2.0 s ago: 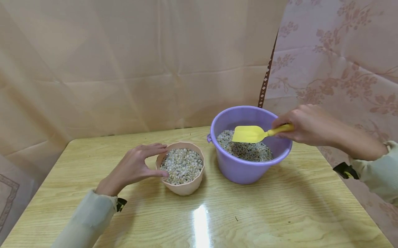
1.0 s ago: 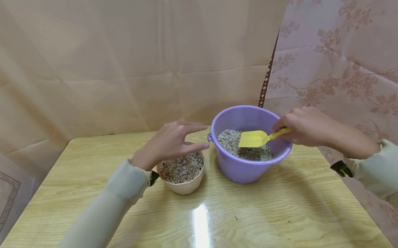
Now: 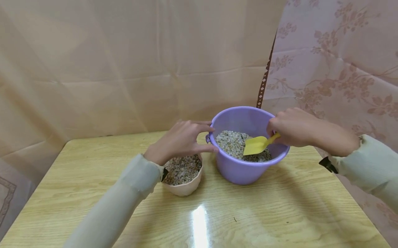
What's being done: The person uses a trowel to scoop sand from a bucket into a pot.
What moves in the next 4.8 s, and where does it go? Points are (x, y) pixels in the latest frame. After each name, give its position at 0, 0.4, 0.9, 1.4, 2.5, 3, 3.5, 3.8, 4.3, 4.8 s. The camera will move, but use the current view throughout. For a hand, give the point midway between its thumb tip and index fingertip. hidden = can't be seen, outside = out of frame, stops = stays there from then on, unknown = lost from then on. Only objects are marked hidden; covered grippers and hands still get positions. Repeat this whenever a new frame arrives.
yellow plastic trowel: (261, 143) (258, 145) (258, 147) (257, 147) (254, 146) (252, 146) (252, 146) (251, 146) (248, 145) (248, 144)
right hand: (272, 145) (269, 147) (271, 145) (270, 146) (261, 147) (259, 146) (258, 147) (258, 146) (255, 144) (255, 144)

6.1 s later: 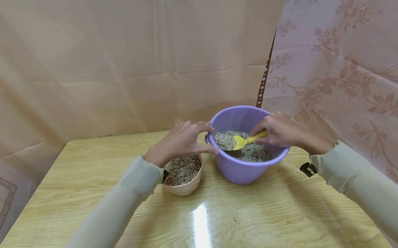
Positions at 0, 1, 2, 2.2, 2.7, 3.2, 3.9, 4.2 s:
yellow plastic trowel: (244, 141) (246, 138) (251, 133) (252, 132) (254, 127) (254, 124) (245, 124) (239, 126)
left hand: (217, 142) (217, 142) (216, 140) (214, 140) (199, 140) (183, 149) (173, 162) (167, 166)
right hand: (254, 140) (257, 138) (263, 133) (263, 132) (267, 129) (268, 125) (260, 125) (253, 126)

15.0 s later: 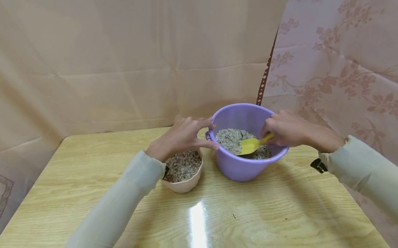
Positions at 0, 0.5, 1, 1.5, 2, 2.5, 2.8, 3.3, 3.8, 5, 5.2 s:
yellow plastic trowel: (255, 144) (251, 143) (250, 143) (250, 142) (250, 143) (247, 141) (246, 140) (245, 140) (245, 138) (246, 135) (247, 134)
right hand: (262, 145) (257, 142) (257, 143) (256, 143) (256, 142) (253, 140) (253, 140) (252, 138) (253, 138) (256, 136) (256, 135)

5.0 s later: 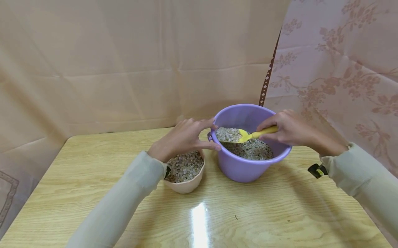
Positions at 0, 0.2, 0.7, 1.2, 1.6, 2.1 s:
yellow plastic trowel: (249, 136) (249, 135) (251, 133) (252, 130) (255, 128) (254, 125)
right hand: (258, 137) (258, 136) (261, 134) (264, 131) (267, 128) (268, 126)

